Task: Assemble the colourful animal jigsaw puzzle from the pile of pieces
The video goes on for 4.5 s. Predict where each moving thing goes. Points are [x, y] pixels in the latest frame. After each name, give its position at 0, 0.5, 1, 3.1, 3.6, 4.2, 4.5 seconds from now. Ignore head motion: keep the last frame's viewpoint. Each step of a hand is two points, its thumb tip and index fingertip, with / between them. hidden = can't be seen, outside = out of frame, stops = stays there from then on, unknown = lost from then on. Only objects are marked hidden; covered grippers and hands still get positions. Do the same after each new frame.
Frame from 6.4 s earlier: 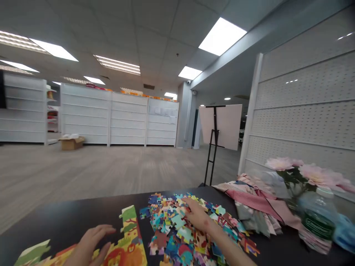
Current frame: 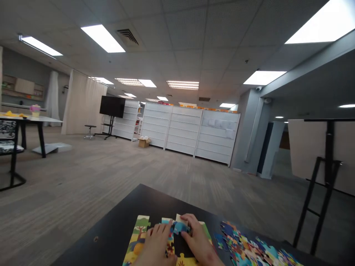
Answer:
blue puzzle piece with cream edge: [180, 225] [176, 227] [174, 228] [177, 227] stops
left hand: [173, 260]/[172, 222] [176, 257]/[176, 232] [177, 253]/[175, 231] unknown
right hand: [186, 235]/[180, 221] [186, 235]/[177, 230] [189, 242]/[176, 230] outside/[257, 255] outside/[256, 252] outside [269, 262]/[253, 237]

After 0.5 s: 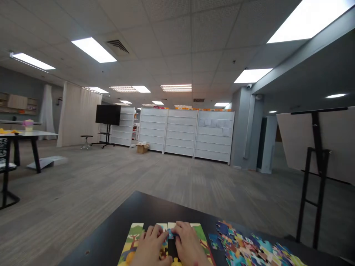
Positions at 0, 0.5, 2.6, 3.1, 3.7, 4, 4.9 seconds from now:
right hand: [179, 238]/[170, 233] [182, 244]/[169, 233] outside/[248, 250] outside/[246, 248] outside [255, 255]/[242, 233] [195, 222]/[194, 216]

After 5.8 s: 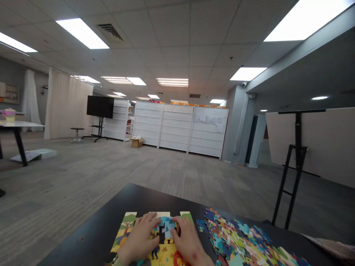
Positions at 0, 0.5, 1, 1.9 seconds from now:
light blue puzzle piece: [169, 231] [168, 228] [175, 219] [176, 235]
left hand: [154, 241]/[161, 222] [153, 240]/[162, 222] [148, 233]/[160, 220] [149, 232]/[160, 220]
right hand: [174, 229]/[172, 222] [175, 226]/[172, 219] [181, 217]/[178, 212] [187, 227]/[181, 224]

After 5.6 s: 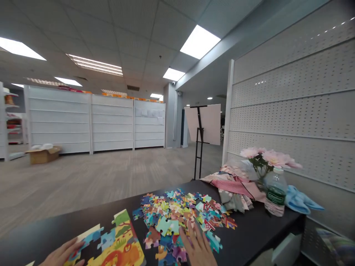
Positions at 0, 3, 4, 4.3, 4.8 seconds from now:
right hand: [186, 253]/[179, 230] [133, 212]/[131, 204] [155, 213]/[153, 203] [170, 192]/[165, 195] [162, 210]/[161, 207]

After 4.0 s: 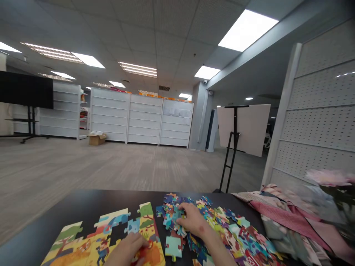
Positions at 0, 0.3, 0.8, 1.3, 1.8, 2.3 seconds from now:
left hand: [136, 261]/[147, 253] [144, 259]/[155, 247] outside/[180, 255] outside outside outside
right hand: [179, 220]/[177, 208] [197, 201]/[191, 203] [186, 219]/[185, 215] [188, 221]/[187, 217] [188, 232]/[184, 224] [188, 213]/[181, 213]

